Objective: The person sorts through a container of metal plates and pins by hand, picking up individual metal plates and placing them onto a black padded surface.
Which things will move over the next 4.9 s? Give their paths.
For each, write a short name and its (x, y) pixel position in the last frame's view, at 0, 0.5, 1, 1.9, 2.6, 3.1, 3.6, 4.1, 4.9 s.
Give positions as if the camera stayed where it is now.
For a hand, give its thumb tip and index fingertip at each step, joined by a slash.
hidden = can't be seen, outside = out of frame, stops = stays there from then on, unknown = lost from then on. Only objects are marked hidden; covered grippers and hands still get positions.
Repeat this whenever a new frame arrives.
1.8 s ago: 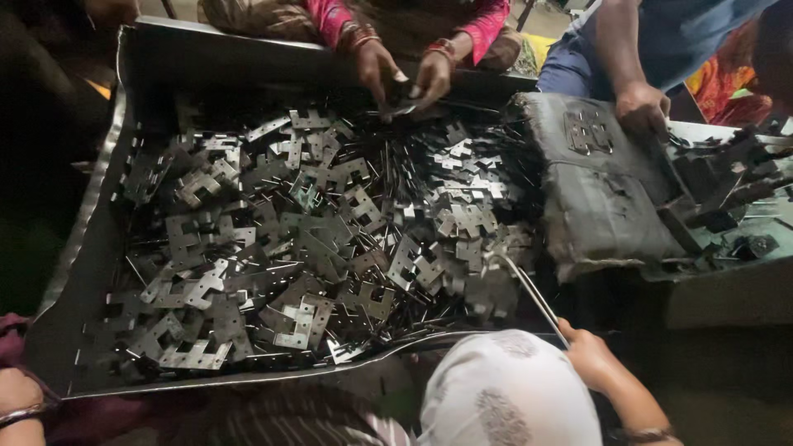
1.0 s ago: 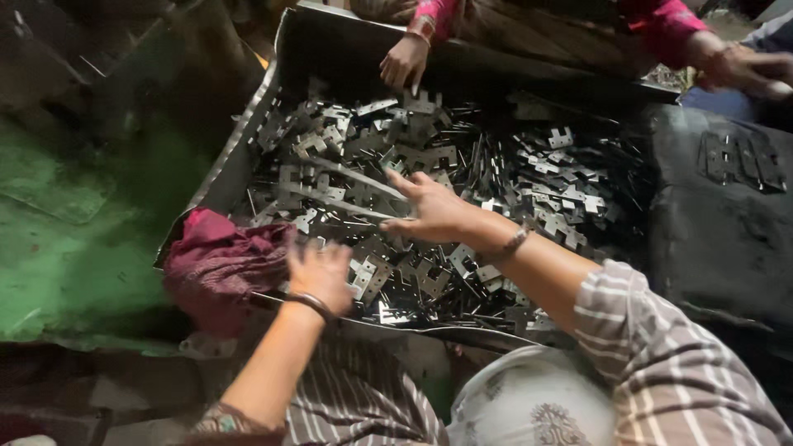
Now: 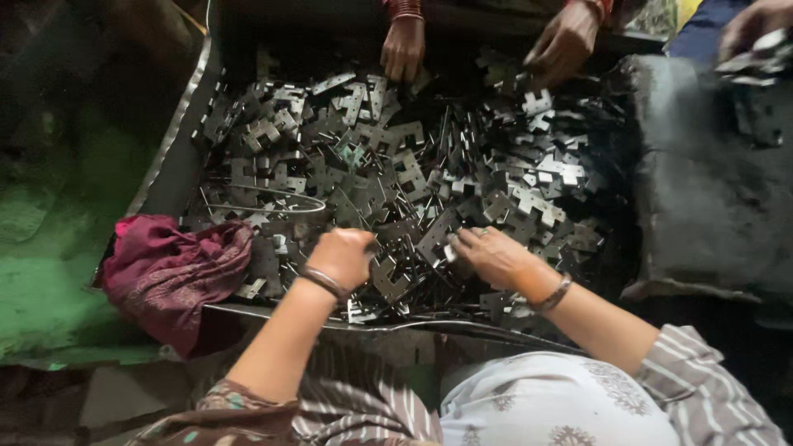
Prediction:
notched metal plate: (359, 243) (333, 213) (373, 220) (707, 145) (693, 193) (693, 193) (693, 193) hidden hidden
notched metal plate: (458, 245) (490, 232) (526, 210) (711, 146) (704, 191) (704, 191) (704, 191) hidden hidden
notched metal plate: hidden hidden hidden hidden (354, 187) (388, 228) (417, 237) (685, 159) (707, 217)
notched metal plate: hidden hidden hidden hidden (506, 207) (513, 235) (459, 218) (690, 160) (719, 216)
left hand: (365, 251)/(369, 241) (362, 244)/(367, 206) (389, 224)/(392, 222) (370, 297)/(393, 266) (356, 221)/(355, 181) (399, 259)/(406, 238) (412, 216)/(430, 210) (438, 239)/(422, 221) (417, 253)/(417, 242)
right hand: (475, 259)/(451, 232) (505, 221)/(489, 226) (523, 220)/(512, 218) (695, 191)/(712, 161) (521, 250)/(497, 239) (510, 247)/(504, 232) (486, 235)/(481, 203) (663, 189)/(677, 161) (501, 232)/(500, 194)

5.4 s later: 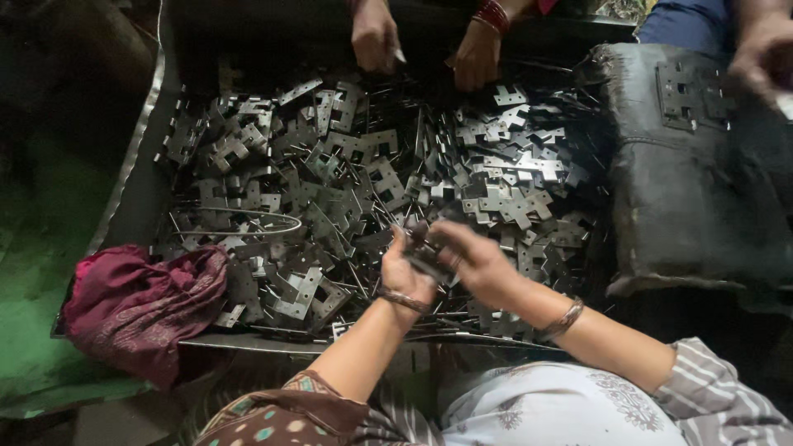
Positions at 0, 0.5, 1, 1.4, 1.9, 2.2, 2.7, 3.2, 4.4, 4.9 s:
notched metal plate: (424, 258) (698, 134) (691, 190) (691, 190) (691, 190) (691, 190) hidden hidden hidden hidden
notched metal plate: (430, 244) (702, 135) (703, 189) (703, 189) (703, 189) (703, 189) hidden hidden hidden hidden
notched metal plate: hidden hidden (416, 233) (416, 248) (411, 248) (439, 253) (701, 145) (703, 197) hidden hidden
notched metal plate: hidden hidden hidden (530, 215) (500, 203) (447, 253) (705, 145) (715, 196) hidden hidden
notched metal plate: hidden hidden hidden hidden hidden hidden (356, 211) (383, 247) (429, 255) (526, 195)
left hand: (400, 227)/(425, 226) (393, 248)/(385, 231) (406, 218)/(403, 203) (410, 266)/(413, 241) (406, 221)/(425, 216) (423, 224)/(447, 230) (373, 226)/(350, 198) (402, 257)/(388, 246) (433, 231)/(443, 230) (422, 240)/(408, 220)
right hand: (449, 253)/(440, 224) (688, 170)/(702, 135) (503, 240)/(498, 196) (526, 222)/(526, 204) (520, 223)/(523, 197) (456, 267)/(448, 229) (687, 172)/(705, 147) (488, 239)/(482, 188) (525, 223)/(527, 188) (546, 211)/(538, 183)

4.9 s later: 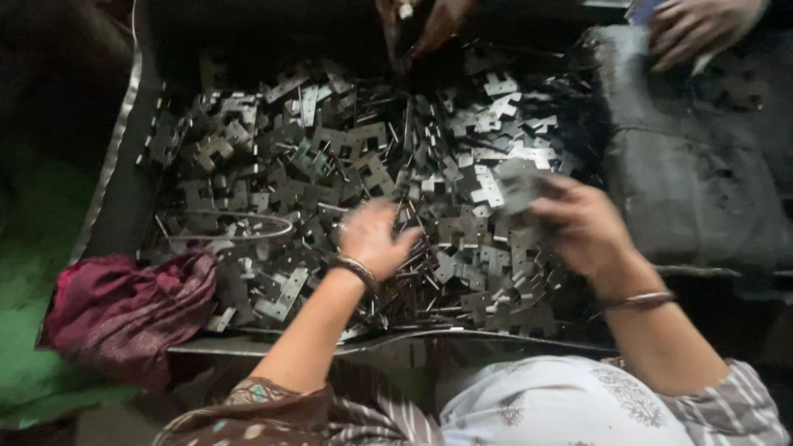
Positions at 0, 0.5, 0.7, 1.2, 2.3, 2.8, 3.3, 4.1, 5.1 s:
notched metal plate: (518, 188) (696, 170) (694, 182) (694, 182) hidden hidden hidden hidden hidden
notched metal plate: (524, 188) (705, 170) (709, 180) (709, 180) hidden hidden hidden hidden hidden
notched metal plate: hidden hidden (372, 214) (387, 273) (321, 245) (419, 247) (746, 146) (732, 183) hidden
notched metal plate: hidden hidden hidden (474, 241) (470, 237) (426, 243) (752, 146) (746, 183) hidden
notched metal plate: hidden hidden hidden hidden hidden hidden hidden (457, 283) (432, 237)
notched metal plate: hidden hidden hidden hidden hidden hidden hidden (503, 189) (543, 206)
left hand: (415, 236)/(401, 215) (380, 235)/(364, 224) (383, 223)/(375, 216) (401, 276)/(376, 249) (344, 266)/(337, 234) (455, 237)/(465, 230) (345, 243)/(342, 203) (411, 275)/(422, 263) (416, 234)/(418, 228)
right hand: (541, 204)/(532, 175) (618, 195)/(645, 157) (482, 227)/(464, 202) (466, 255)/(461, 229) (481, 253)/(471, 218) (464, 267)/(453, 235) (732, 187)/(760, 149) (492, 208)/(499, 192) (541, 187)/(537, 185)

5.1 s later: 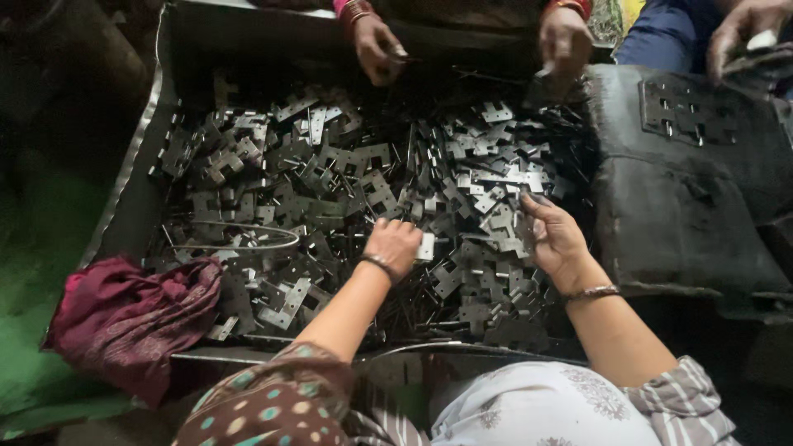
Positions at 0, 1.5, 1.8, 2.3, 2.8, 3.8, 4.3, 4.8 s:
notched metal plate: (424, 247) (726, 189) (687, 195) stops
notched metal plate: (530, 217) (731, 189) (699, 195) stops
notched metal plate: hidden (368, 273) (375, 280) (320, 264) (412, 306) (687, 169) (639, 189) (639, 189)
notched metal plate: hidden hidden hidden hidden (500, 237) (692, 170) (650, 188) (650, 188)
notched metal plate: hidden hidden hidden hidden hidden (341, 264) (331, 227) (364, 265)
left hand: (408, 244)/(410, 237) (357, 278)/(361, 270) (371, 287)/(366, 270) (321, 249)/(328, 233) (407, 275)/(433, 265) (333, 270)/(336, 259) (331, 267)/(318, 201) (365, 263)/(363, 254)
right hand: (528, 199)/(524, 197) (695, 186)/(720, 158) (587, 207)/(586, 192) (458, 268)/(451, 261) (506, 250)/(506, 229) (657, 188)/(669, 157) (522, 234)/(499, 208) (511, 252)/(502, 229)

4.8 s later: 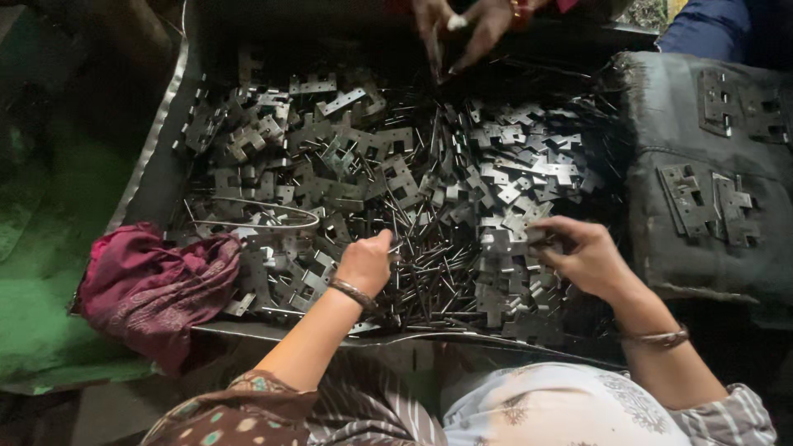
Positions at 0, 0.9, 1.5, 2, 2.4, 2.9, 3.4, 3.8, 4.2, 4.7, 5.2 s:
notched metal plate: (389, 251) (342, 266) (307, 279) (386, 252) (342, 248) (424, 233) (792, 160) (754, 190) stops
notched metal plate: hidden hidden hidden hidden (472, 223) (431, 235) outside (765, 188) stops
notched metal plate: hidden hidden hidden hidden hidden hidden (329, 265) (381, 248) (301, 196) (398, 240) (390, 230)
notched metal plate: hidden hidden hidden hidden hidden hidden hidden hidden (500, 230) (571, 196) (500, 202)
left hand: (388, 250)/(387, 241) (348, 271)/(331, 239) (355, 245)/(357, 223) (378, 253)/(382, 249) (349, 224)/(360, 224) (401, 226)/(434, 229) (331, 277)/(316, 261) (380, 250)/(379, 235) (315, 192)/(320, 181) (394, 244)/(397, 237) (394, 211)/(407, 204)
right hand: (540, 249)/(532, 225) (463, 258)/(452, 234) (469, 264)/(442, 245) (471, 254)/(452, 233) (477, 226)/(472, 203) (464, 253)/(449, 220) (746, 185)/(774, 156) (542, 235)/(544, 199) (528, 244)/(507, 232) (573, 196)/(570, 183) (504, 205)/(504, 179)

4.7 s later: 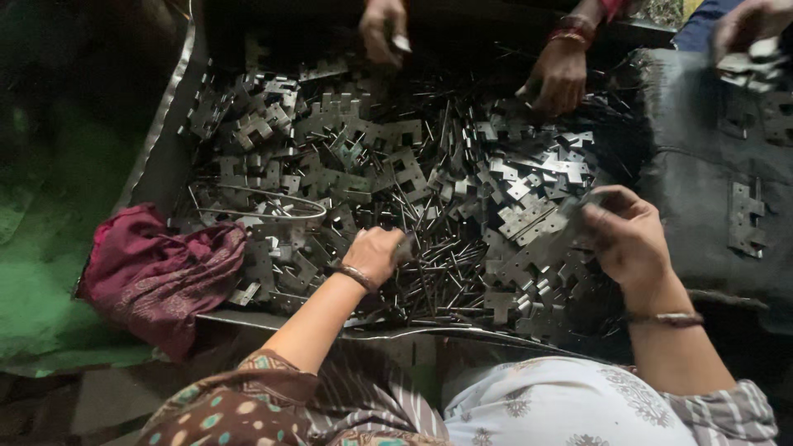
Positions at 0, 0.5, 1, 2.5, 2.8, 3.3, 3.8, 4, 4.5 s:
notched metal plate: (401, 248) (395, 239) (509, 241) (740, 226) hidden hidden hidden hidden hidden
notched metal plate: (582, 217) (509, 217) (516, 242) (752, 227) hidden hidden hidden hidden hidden
notched metal plate: hidden hidden hidden (355, 232) (392, 255) (517, 235) (716, 180) (722, 201) (730, 213)
notched metal plate: hidden hidden hidden (553, 236) (465, 226) (526, 233) (722, 181) (732, 203) (741, 214)
left hand: (397, 251)/(400, 244) (400, 219)/(413, 212) (379, 273)/(367, 239) (369, 240)/(373, 234) (384, 232)/(398, 228) (389, 280)/(380, 228) (403, 270)/(409, 254) (420, 277)/(429, 268) (379, 272)/(367, 269)
right hand: (583, 216)/(580, 202) (512, 219)/(513, 193) (542, 259)/(528, 223) (540, 224)/(538, 213) (468, 243)/(468, 211) (537, 249)/(523, 222) (690, 218)/(726, 170) (676, 216)/(697, 183) (536, 247)/(517, 223)

